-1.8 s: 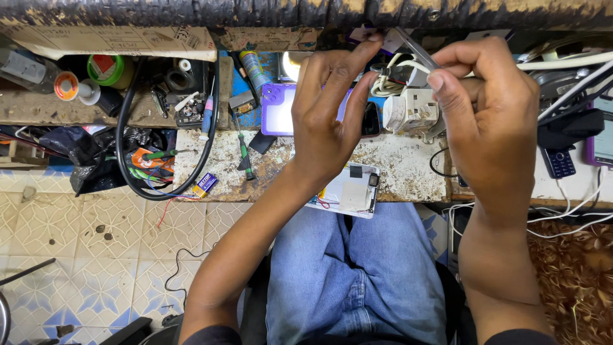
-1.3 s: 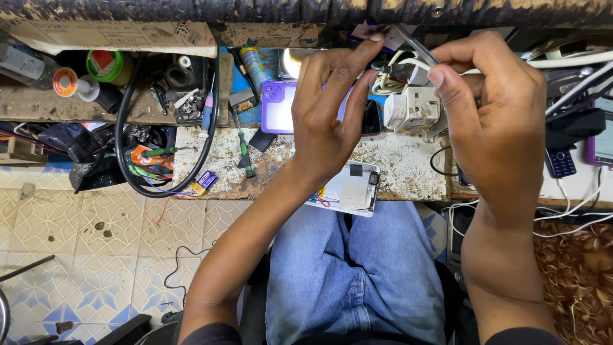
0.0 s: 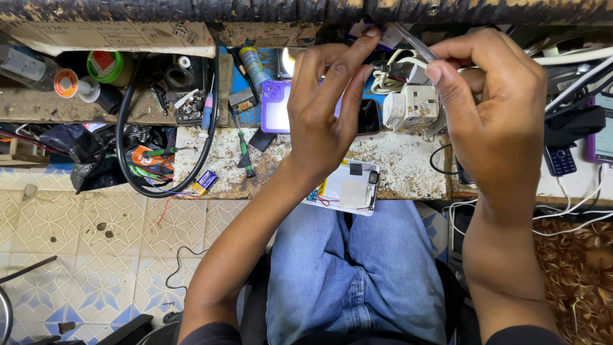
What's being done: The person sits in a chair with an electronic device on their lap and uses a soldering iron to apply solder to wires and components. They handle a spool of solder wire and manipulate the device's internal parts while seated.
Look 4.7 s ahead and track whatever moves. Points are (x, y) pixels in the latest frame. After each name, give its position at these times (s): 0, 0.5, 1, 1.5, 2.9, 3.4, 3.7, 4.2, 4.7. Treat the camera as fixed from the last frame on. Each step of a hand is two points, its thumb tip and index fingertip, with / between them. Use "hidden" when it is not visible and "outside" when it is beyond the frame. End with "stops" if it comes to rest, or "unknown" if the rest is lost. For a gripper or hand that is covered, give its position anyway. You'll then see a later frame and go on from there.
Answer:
metal tweezers: (424, 52) (421, 52) (417, 54) (419, 60) (393, 160) (406, 167) stops
opened white tablet with blue circuit board: (338, 185) (338, 185) (338, 185) (338, 185) (338, 185) (313, 169) (297, 169) (301, 168) (319, 170)
left hand: (365, 67)/(371, 35) (369, 66)/(375, 33) (376, 55)/(374, 29) (365, 39)/(390, 29) (337, 217)/(334, 217) (318, 212)/(316, 211) (305, 214)/(301, 214) (314, 180)/(312, 180) (317, 172)/(315, 169)
right hand: (432, 56)/(428, 61) (428, 54)/(422, 60) (428, 64)/(423, 62) (431, 70)/(425, 65) (396, 162)/(399, 160) (363, 195)/(358, 174) (342, 199)/(343, 179) (360, 196)/(361, 181) (418, 226)/(411, 219)

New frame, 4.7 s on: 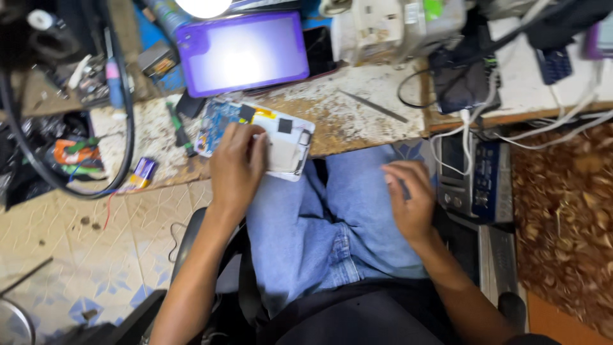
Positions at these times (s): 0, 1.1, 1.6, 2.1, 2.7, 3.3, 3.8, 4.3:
opened white tablet with blue circuit board: (262, 137) (247, 147) stops
orange-labelled solder wire spool: outside outside outside (76, 146) (263, 212) (273, 232) (245, 219) (243, 216)
soldering iron with black handle: hidden hidden hidden (443, 209) (332, 190) (333, 193) (394, 213) (368, 187)
left hand: (266, 137)/(262, 134) (244, 150)/(236, 160) outside unknown

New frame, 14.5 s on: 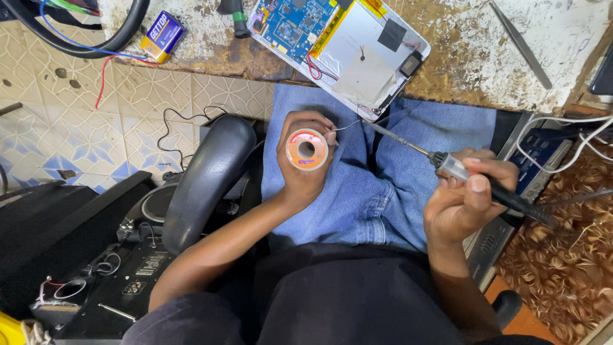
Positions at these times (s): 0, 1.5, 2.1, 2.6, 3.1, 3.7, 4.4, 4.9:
orange-labelled solder wire spool: (306, 149) (313, 155) (312, 153) (313, 153) (312, 153) (314, 152) (312, 151) (281, 140)
soldering iron with black handle: (451, 166) (468, 174) (442, 176) (437, 176) (437, 176) (437, 175) (441, 177) (459, 187)
left hand: (333, 132)/(328, 136) (338, 136)/(333, 139) (334, 133)/(329, 134) (334, 132)/(330, 135) (334, 132)/(330, 135) (336, 132)/(331, 135) (335, 132)/(331, 134) (309, 122)/(300, 124)
right hand: (479, 178)/(470, 171) (497, 190)/(487, 177) (460, 197)/(463, 179) (453, 197)/(458, 178) (454, 198)/(458, 179) (454, 198)/(458, 179) (459, 200)/(463, 182) (477, 210)/(479, 191)

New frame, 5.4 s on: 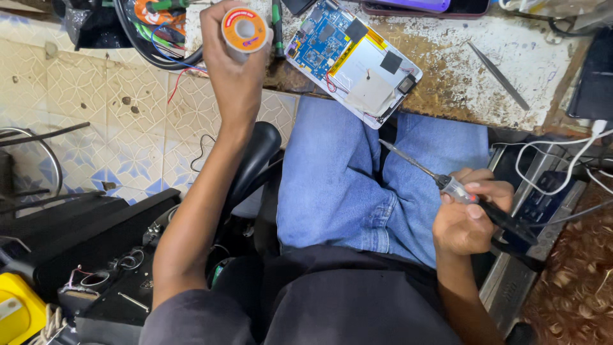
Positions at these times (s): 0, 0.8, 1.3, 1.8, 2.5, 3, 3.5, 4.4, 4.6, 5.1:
orange-labelled solder wire spool: (244, 30) (296, 18) stops
soldering iron with black handle: (453, 188) outside outside (509, 188) (496, 181) (485, 153) (481, 167) (470, 174) (464, 177) (480, 173)
tiny black component with thin wires: (368, 77) (368, 77) (368, 77) (368, 77) (403, 137) (434, 191) (441, 203) (437, 205) (433, 205) (438, 205)
left hand: (267, 33)/(240, 20) (320, 56)/(314, 50) (352, 77)/(354, 74) (366, 87)/(359, 84) (374, 83)/(366, 83) (428, 195)/(424, 177) (435, 210)/(424, 185) (429, 211)/(422, 192) (426, 211)/(418, 196) (429, 210)/(416, 200)
right hand: (471, 208)/(471, 194) outside outside (515, 227)/(523, 204) (504, 221)/(512, 192) (445, 197)/(471, 173) (443, 205)/(476, 188) (434, 210)/(463, 194) (436, 209)/(457, 196) (442, 208)/(477, 191)

